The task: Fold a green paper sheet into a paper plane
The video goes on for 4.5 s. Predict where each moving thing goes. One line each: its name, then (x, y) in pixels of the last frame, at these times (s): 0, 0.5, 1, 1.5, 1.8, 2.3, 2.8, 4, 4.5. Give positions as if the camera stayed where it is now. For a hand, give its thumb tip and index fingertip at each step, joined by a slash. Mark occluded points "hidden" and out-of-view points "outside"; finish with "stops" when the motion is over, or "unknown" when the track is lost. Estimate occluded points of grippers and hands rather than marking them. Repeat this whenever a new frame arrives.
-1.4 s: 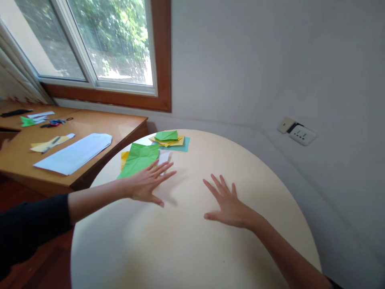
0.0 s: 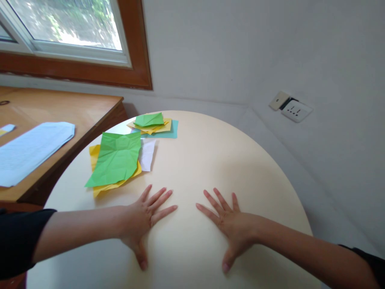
left hand: (148, 272)/(176, 206) (143, 276)/(177, 208) (159, 256)/(178, 208) (161, 254)/(181, 210) unknown
right hand: (225, 277)/(196, 205) (205, 250)/(196, 205) (205, 240)/(197, 205) (206, 241)/(193, 210) (206, 243)/(191, 211) (207, 247)/(188, 218) (206, 248)/(186, 217) unknown

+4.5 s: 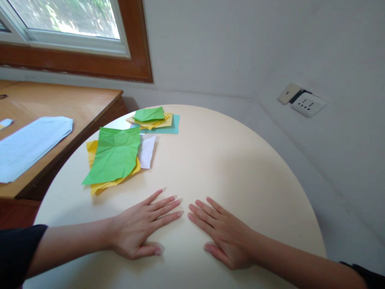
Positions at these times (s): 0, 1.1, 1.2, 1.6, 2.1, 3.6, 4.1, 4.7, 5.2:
green paper sheet: (114, 155) (114, 155) (114, 155) (114, 155) (114, 155) hidden hidden (116, 155) (163, 210)

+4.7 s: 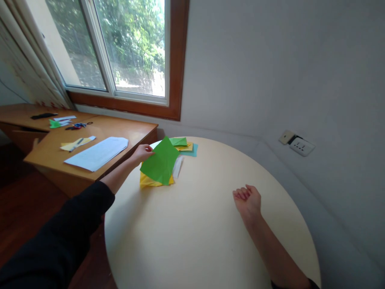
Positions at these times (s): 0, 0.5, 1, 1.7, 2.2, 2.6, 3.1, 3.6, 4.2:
green paper sheet: (161, 161) (189, 194) (205, 213) (206, 204) (206, 198) (207, 196) (206, 194) (205, 189) (205, 187)
left hand: (157, 153)/(153, 153) (189, 174)/(188, 173) (211, 206)/(213, 199) (203, 217)/(202, 222) (196, 200)/(197, 205) (202, 223)/(206, 211) (192, 206)/(194, 209) (193, 200)/(193, 201) (192, 195)/(189, 198)
right hand: (243, 186)/(252, 196) (237, 184)/(244, 194) (240, 189)/(245, 197) (242, 189)/(237, 194) (223, 195)/(221, 200) (227, 193)/(225, 198) (221, 197)/(220, 200) (222, 203)/(217, 197) (219, 200)/(219, 200)

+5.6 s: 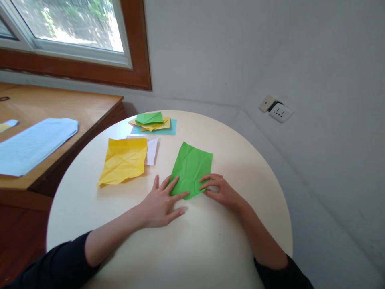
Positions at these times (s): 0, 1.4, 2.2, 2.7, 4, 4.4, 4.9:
green paper sheet: (191, 170) (186, 178) (186, 178) (186, 176) stops
left hand: (185, 211)/(188, 193) (177, 194)/(178, 192) (179, 207)/(182, 189) (180, 198)/(180, 186) (175, 185)/(179, 179) (171, 184)/(178, 184) (168, 184)/(175, 181)
right hand: (204, 191)/(200, 191) (199, 192)/(195, 192) (198, 203)/(192, 189) (197, 201)/(192, 189) (198, 184)/(195, 173) (196, 185)/(192, 185) (196, 192)/(191, 183)

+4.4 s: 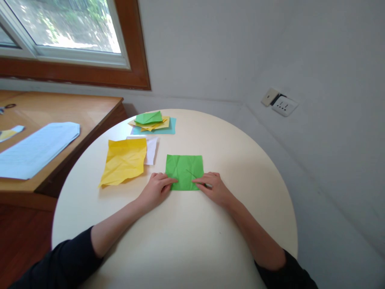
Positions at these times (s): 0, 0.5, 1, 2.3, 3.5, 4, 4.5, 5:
left hand: (170, 183)/(178, 183) (168, 183)/(175, 180) (190, 202)/(191, 187) (188, 204)/(195, 195) (186, 203)/(192, 193) (186, 202)/(191, 192) (186, 202)/(192, 193) (189, 200)/(195, 189)
right hand: (196, 184)/(191, 184) (197, 191)/(191, 182) (193, 187)/(190, 180) (199, 187)/(197, 188) (204, 179)/(201, 175) (201, 178)/(200, 182) stops

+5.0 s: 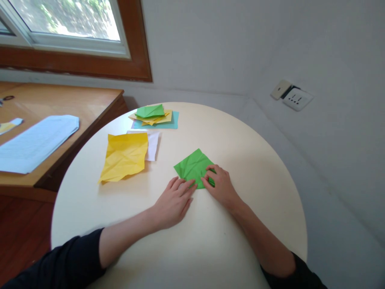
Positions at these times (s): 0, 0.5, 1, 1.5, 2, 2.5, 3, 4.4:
green paper sheet: (196, 169) (196, 169) (198, 172) (191, 179) (197, 189) (204, 201) (204, 204) (203, 205)
left hand: (192, 199)/(198, 187) (192, 200)/(199, 186) (190, 199)/(197, 187) (185, 188)/(185, 177) (191, 196)/(194, 184) (192, 206)/(198, 198) (191, 204)/(199, 197) (195, 206)/(200, 190)
right hand: (204, 178)/(205, 182) (202, 181)/(203, 175) (220, 176)/(211, 170) (201, 186)/(196, 185) (206, 177)/(202, 169) (204, 177)/(203, 169) (205, 183)/(194, 179) (206, 179)/(195, 177)

